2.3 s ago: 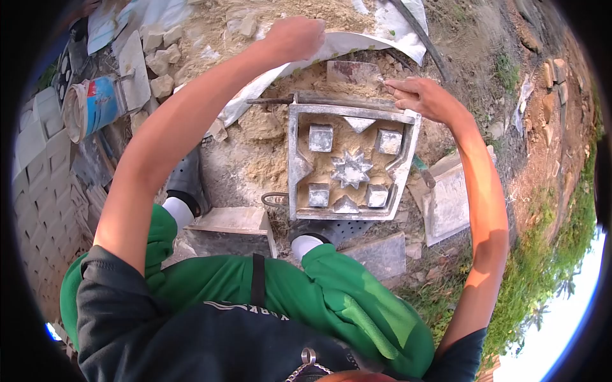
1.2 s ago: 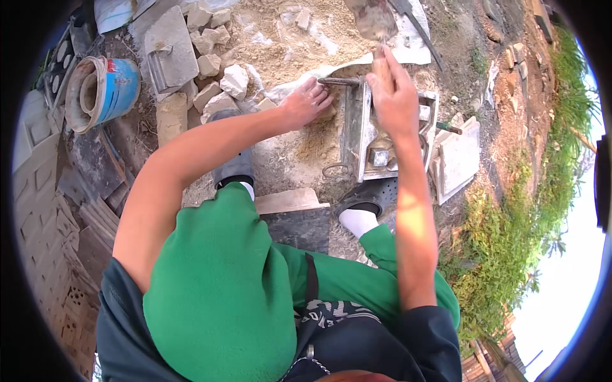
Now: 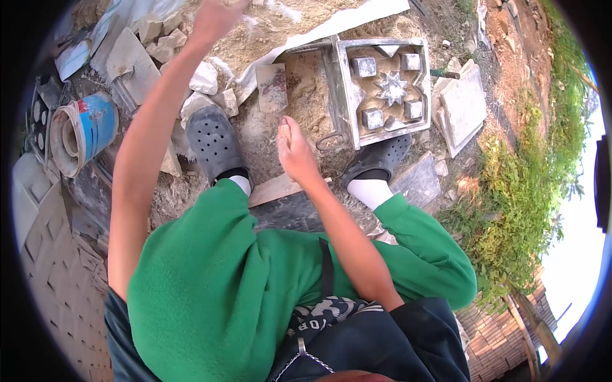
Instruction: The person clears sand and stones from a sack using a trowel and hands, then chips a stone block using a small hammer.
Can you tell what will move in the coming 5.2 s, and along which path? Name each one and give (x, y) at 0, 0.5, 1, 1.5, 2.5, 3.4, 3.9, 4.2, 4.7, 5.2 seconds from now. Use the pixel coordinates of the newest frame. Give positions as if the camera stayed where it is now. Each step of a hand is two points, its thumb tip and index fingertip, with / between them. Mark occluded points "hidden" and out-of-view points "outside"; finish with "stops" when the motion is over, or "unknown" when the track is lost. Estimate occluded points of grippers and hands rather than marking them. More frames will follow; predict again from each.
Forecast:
trowel with wooden handle: (274, 98) (300, 108) (303, 123) (290, 72) (299, 155) (324, 150) (298, 146) (277, 118) outside (256, 45)
left hand: (250, 2)/outside (298, 71)/(295, 64) (304, 100)/(316, 77) (277, 59)/(275, 43) (278, 105)/(280, 97) (310, 123)/(322, 111) (288, 127)/(295, 120) (272, 85)/(274, 78) (215, 6)/outside (218, 82)/(213, 68)
right hand: (280, 135)/(288, 117) (296, 123)/(305, 116) (296, 132)/(307, 125) (290, 107)/(300, 96) (327, 169)/(328, 160) (332, 162)/(337, 156) (320, 166)/(325, 160) (295, 147)/(299, 140) (274, 7)/(281, 14) (269, 68)/(279, 63)

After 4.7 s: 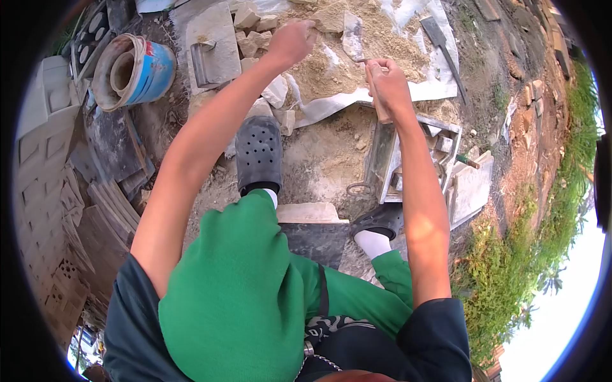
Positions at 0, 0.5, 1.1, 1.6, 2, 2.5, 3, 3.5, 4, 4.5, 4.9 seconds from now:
trowel with wooden handle: (356, 46) (338, 86) (357, 66) (407, 14) (411, 26) (371, 36) (376, 41) (380, 41) (382, 38) (382, 38) (376, 13)
white woven sack: (359, 53) (359, 53) (338, 43) (343, 39) (352, 33) stops
left hand: (318, 32)/(310, 17) (288, 100)/(289, 85) (292, 128)/(297, 121) (298, 122)/(292, 97) (303, 25)/outside (319, 59)/(304, 49) (332, 49)/(315, 39) (335, 84)/(337, 74) (347, 49)/(347, 43) (334, 30)/(332, 2) (335, 35)/(319, 9)
right hand: (370, 64)/(370, 70) (343, 111)/(348, 109) (367, 95)/(378, 88) (434, 56)/(441, 41) (426, 80)/(430, 66) (382, 67)/(387, 61) (384, 70)/(389, 63) (388, 68)/(391, 60) (388, 68)/(393, 63) (388, 69)/(393, 61) (376, 45)/(383, 37)

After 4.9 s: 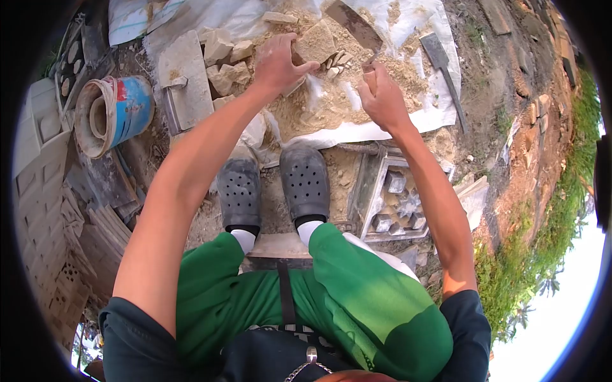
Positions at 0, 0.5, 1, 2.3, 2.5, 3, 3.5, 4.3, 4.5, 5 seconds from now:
trowel with wooden handle: (365, 36) (324, 46) (323, 50) (389, 59) (387, 66) stops
small metal hammer: (446, 74) (446, 74) (446, 74) (446, 74) (446, 74) (444, 70) (435, 89) (456, 83) (489, 74) (454, 72)
large tan stone chunk: (314, 44) (307, 49) (307, 50) (249, 11) (240, 12) stops
small tan stone piece: (294, 87) (294, 87) (294, 87) (294, 87) (294, 87) (294, 79) (278, 77) hidden hidden hidden
left hand: (317, 65)/(298, 33) (317, 64)/(289, 43) (316, 66)/(289, 45) (245, 25)/(234, 2) (285, 43)/(286, 23) (307, 87)/(302, 66) (274, 75)/(265, 59) (246, 102)/(263, 89) (237, 86)/(255, 69) (250, 64)/(268, 47)
right hand: (362, 81)/(371, 68) (322, 79)/(335, 67) (324, 89)/(335, 81) (398, 101)/(402, 89) (419, 88)/(421, 84) (447, 114)/(456, 108) (478, 118)/(465, 93) (490, 70)/(474, 73) (522, 60)/(508, 64) (440, 37)/(447, 43)

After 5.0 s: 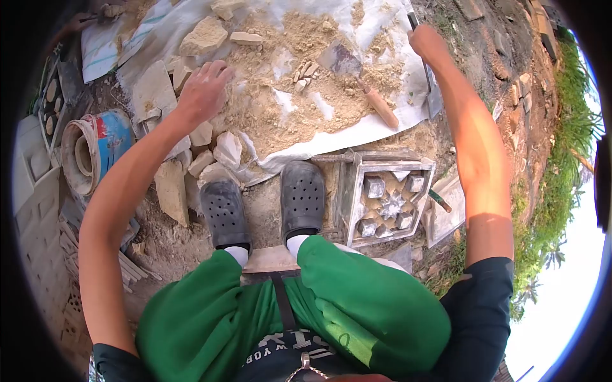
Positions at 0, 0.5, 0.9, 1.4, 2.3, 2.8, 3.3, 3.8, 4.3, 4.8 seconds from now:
trowel with wooden handle: (352, 72) (352, 72) (352, 72) (352, 72) (352, 72) (352, 72) (353, 71) (269, 54) (246, 56) (233, 59)
small metal hammer: (426, 67) (442, 95) (420, 109) (417, 137) stops
white woven sack: (306, 74) (306, 74) (306, 74) (307, 67) (331, 57) (319, 80) (309, 70) (300, 72) (298, 80) (278, 90)
left hand: (217, 89)/(232, 70) (228, 73)/(239, 52) (226, 59)/(238, 42) (284, 41)/(297, 24) outside outside (340, 56)/(326, 53) (243, 26)/(227, 35) (225, 13)/(213, 36) (218, 10)/(209, 35)
right hand: (408, 33)/(416, 37) (430, 57)/(441, 68) (402, 112)/(418, 115) (396, 86)/(397, 85) (431, 61)/(427, 54) (419, 82)/(415, 73) (400, 69)/(404, 66) (400, 84)/(414, 91) (411, 73)/(415, 78) (417, 84)/(416, 79)

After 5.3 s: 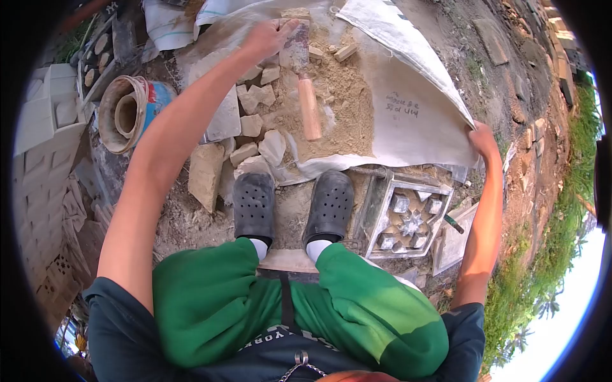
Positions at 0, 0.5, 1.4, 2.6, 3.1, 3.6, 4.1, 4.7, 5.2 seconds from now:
trowel with wooden handle: (299, 66) (313, 79) (292, 84) (273, 113) (281, 105) (277, 103) (280, 101) (312, 116) (372, 91)
white woven sack: (344, 95) (336, 74) (360, 100) (351, 132) (349, 107) stops
flat oblong stone piece: hidden hidden hidden hidden hidden (355, 113) (327, 123) hidden hidden
left hand: (298, 23)/(281, 41) (325, 46)/(309, 55) (301, 38)/(286, 55) (282, 67)/(269, 62) (284, 59)/(267, 63) (275, 57)/(262, 77) (279, 60)/(264, 71) (300, 62)/(295, 76) (314, 128)/(328, 106)
right hand: (469, 129)/(465, 121) (357, 8)/outside (367, 22)/(366, 24) (373, 61)/(380, 61) (339, 102)/(340, 93) (345, 105)/(361, 105) (324, 119)/(330, 114) (323, 128)/(307, 140) (366, 122)/(375, 121)

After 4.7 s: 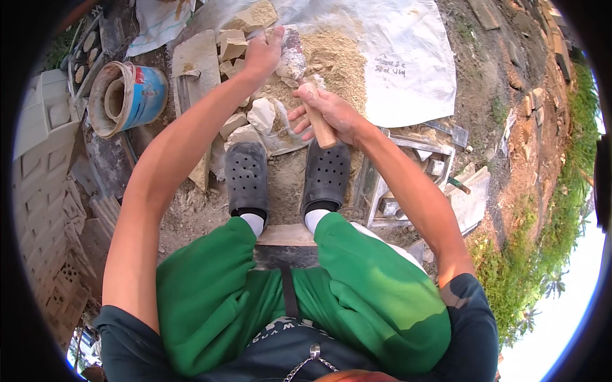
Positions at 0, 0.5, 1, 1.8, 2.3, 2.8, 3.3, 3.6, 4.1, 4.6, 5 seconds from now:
trowel with wooden handle: (297, 74) (358, 48) (328, 65) (310, 82) (332, 79) (363, 75) (362, 78) (339, 88) (348, 95) (340, 93) (355, 76)
flat oblong stone piece: hidden hidden hidden (282, 75) (282, 75) (282, 75) (282, 75) (282, 75) (285, 57) hidden hidden
left hand: (282, 27)/(279, 42) (302, 92)/(315, 69) (273, 69)/(275, 53) (292, 56)/(295, 49) (298, 78)/(303, 61) (331, 78)/(335, 67) (298, 72)/(302, 64) (288, 87)/(303, 59) (275, 64)/(297, 41) (279, 96)/(292, 83) (302, 57)/(309, 44)
right hand: (307, 81)/(293, 99) (354, 77)/(365, 79) (333, 83)/(338, 85) (317, 102)/(329, 114) (341, 98)/(340, 112) (376, 92)/(380, 98) (376, 92)/(380, 97) (356, 94)/(369, 90) (364, 95)/(376, 97) (357, 95)/(370, 100) (369, 84)/(377, 92)

